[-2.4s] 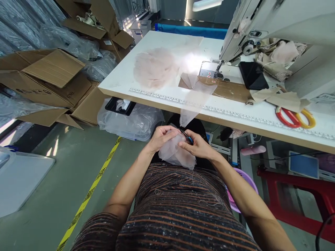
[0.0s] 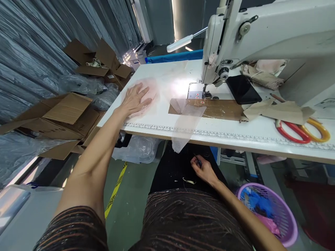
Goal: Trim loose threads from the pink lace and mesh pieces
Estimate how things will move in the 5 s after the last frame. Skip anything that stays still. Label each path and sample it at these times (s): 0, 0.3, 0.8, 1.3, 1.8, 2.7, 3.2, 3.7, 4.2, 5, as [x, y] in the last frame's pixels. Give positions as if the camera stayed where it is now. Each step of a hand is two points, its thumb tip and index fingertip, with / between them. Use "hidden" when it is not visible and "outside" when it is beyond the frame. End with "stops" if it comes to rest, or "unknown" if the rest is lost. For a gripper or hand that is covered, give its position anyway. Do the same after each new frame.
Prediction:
blue-handled thread snips: [198, 162] [203, 159] [196, 158] [188, 185] [181, 164] [176, 163] [190, 154] [189, 199] [188, 167] [178, 159]
chain of sewn sheer mesh pieces: [185, 124] [185, 124] [192, 138] [172, 135] [172, 134] [172, 131] [172, 130] [163, 162] [166, 142] [165, 137]
small bunch of pink mesh pieces: hidden hidden hidden [174, 196] [173, 175] [171, 174] [175, 172] [167, 184] [172, 179] [170, 179]
left hand: [153, 100]/[149, 90] [158, 124]/[155, 131] [193, 189]/[185, 191] [172, 170]/[181, 164] [177, 169]/[177, 167] [175, 167]/[175, 169] [178, 160]/[178, 155] [145, 157]/[177, 150] [177, 166]/[177, 160] [175, 165]/[173, 166]
right hand: [191, 163]/[192, 165] [192, 160]/[193, 162] [183, 159]/[189, 158] [178, 188]/[176, 195] [181, 162]/[186, 174] [173, 163]/[182, 171] [177, 159]/[181, 152] [175, 208]/[181, 210] [183, 172]/[182, 175] [177, 160]/[179, 167]

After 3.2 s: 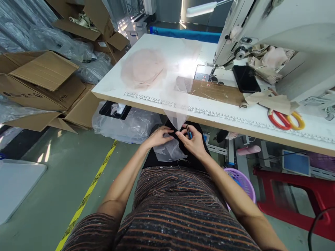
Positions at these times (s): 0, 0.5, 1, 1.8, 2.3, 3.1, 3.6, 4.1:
blue-handled thread snips: [189, 132] [185, 167] [187, 142] [177, 135] [177, 136] [186, 139] [188, 138] [185, 170]
chain of sewn sheer mesh pieces: [177, 105] [170, 129] [172, 113] [173, 106] [173, 106] [173, 106] [173, 112] [182, 103]
left hand: [175, 138]/[175, 135] [149, 124]/[177, 126] [177, 139]/[176, 136] [175, 138]/[172, 140] [174, 138]/[171, 139] [173, 138]/[169, 126] [162, 134]/[176, 129] [180, 138]/[179, 130]
right hand: [176, 134]/[180, 130] [172, 173]/[177, 176] [182, 145]/[180, 149] [178, 133]/[176, 143] [178, 133]/[177, 143] [178, 141]/[182, 138] [176, 138]/[176, 142] [179, 176]/[176, 175]

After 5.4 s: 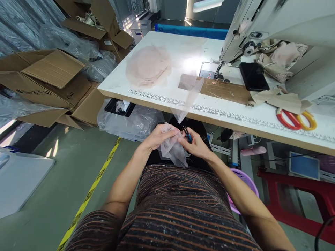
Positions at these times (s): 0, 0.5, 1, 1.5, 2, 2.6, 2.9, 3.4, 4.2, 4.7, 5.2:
blue-handled thread snips: [187, 135] [191, 144] [201, 133] [196, 152] [186, 133] [182, 134] [183, 132] [199, 136] [203, 148] [211, 142] [201, 149]
chain of sewn sheer mesh pieces: [186, 99] [186, 99] [190, 110] [183, 106] [182, 106] [184, 101] [184, 101] [184, 101] [184, 115] [191, 116] [184, 118]
small bunch of pink mesh pieces: [173, 147] [173, 151] [171, 140] [178, 156] [176, 150] [174, 150] [174, 150] [175, 152] [172, 152] [172, 144] [176, 152]
left hand: [180, 132]/[178, 136] [181, 133]/[174, 124] [198, 160]/[191, 159] [185, 139]/[190, 136] [182, 137]/[181, 137] [180, 135]/[178, 138] [180, 135]/[178, 138] [178, 143]/[179, 135] [170, 132]/[172, 132] [179, 158]/[180, 156] [172, 139]/[177, 140]
right hand: [178, 138]/[182, 140] [184, 147]/[189, 148] [189, 133]/[194, 132] [183, 154]/[185, 159] [187, 131]/[184, 144] [182, 133]/[181, 143] [182, 131]/[183, 141] [186, 136]/[191, 138] [187, 149]/[189, 154] [193, 142]/[196, 146] [185, 152]/[189, 157]

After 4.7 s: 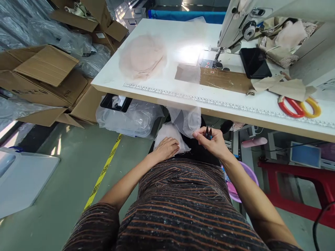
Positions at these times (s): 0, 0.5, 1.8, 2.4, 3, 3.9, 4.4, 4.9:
blue-handled thread snips: [208, 134] [199, 141] [181, 128] [181, 130] [192, 132] [186, 168] [191, 164] [179, 129]
chain of sewn sheer mesh pieces: [187, 108] [181, 110] [179, 101] [183, 91] [183, 91] [178, 104] [174, 105] [174, 101]
small bunch of pink mesh pieces: [171, 138] [174, 146] [173, 146] [172, 146] [173, 144] [171, 143] [173, 148] [170, 144]
left hand: [178, 152]/[179, 150] [170, 133]/[174, 133] [178, 133]/[178, 134] [178, 133]/[175, 137] [178, 134]/[180, 128] [175, 122]/[181, 119] [183, 135]/[182, 138] [176, 133]/[177, 135]
right hand: [190, 135]/[194, 139] [183, 145]/[187, 150] [181, 127]/[180, 136] [180, 128]/[180, 138] [181, 135]/[188, 134] [175, 174]/[171, 176] [179, 170]/[175, 169] [178, 128]/[181, 140]

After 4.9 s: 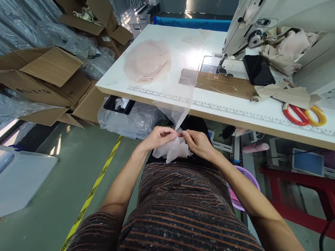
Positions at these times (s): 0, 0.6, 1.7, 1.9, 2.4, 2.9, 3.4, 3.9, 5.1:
blue-handled thread snips: [182, 133] [186, 138] [199, 138] [194, 152] [182, 130] [182, 132] [189, 145] [201, 137] [193, 137]
chain of sewn sheer mesh pieces: [178, 105] [179, 103] [189, 101] [183, 104] [183, 100] [186, 98] stops
left hand: [180, 137]/[180, 139] [182, 135]/[181, 137] [187, 136]/[186, 125] [185, 138]/[186, 136] [180, 136]/[179, 136] [181, 136]/[178, 139] [181, 135]/[180, 138] [181, 125]/[175, 121] [184, 133]/[183, 132]
right hand: [182, 132]/[184, 144] [174, 141]/[180, 140] [190, 136]/[188, 139] [184, 151]/[182, 155] [182, 129]/[184, 142] [181, 132]/[186, 142] [178, 151]/[182, 151] [192, 138]/[189, 136] [192, 135]/[187, 140]

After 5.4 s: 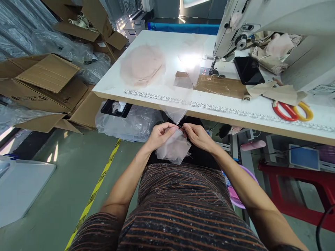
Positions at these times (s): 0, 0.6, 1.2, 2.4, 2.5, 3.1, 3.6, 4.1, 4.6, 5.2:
blue-handled thread snips: [182, 128] [179, 127] [193, 141] [188, 161] [192, 146] [181, 125] [178, 126] [182, 132] [201, 122] [197, 140]
chain of sewn sheer mesh pieces: [179, 100] [179, 100] [179, 100] [182, 97] [182, 97] [184, 93] [184, 93] [184, 93] [186, 94] [181, 101]
left hand: [179, 130]/[179, 131] [178, 129]/[178, 132] [179, 137]/[181, 132] [181, 134]/[180, 129] [180, 133]/[179, 131] [177, 127]/[176, 128] [176, 128]/[174, 130] [176, 129]/[175, 131] [175, 138]/[174, 128] [186, 127]/[183, 122]
right hand: [183, 125]/[184, 137] [178, 125]/[184, 136] [182, 142]/[187, 140] [181, 166]/[180, 167] [182, 148]/[182, 151] [182, 122]/[182, 135] [179, 124]/[180, 136] [173, 135]/[177, 137] [189, 118]/[188, 122] [186, 138]/[187, 144]

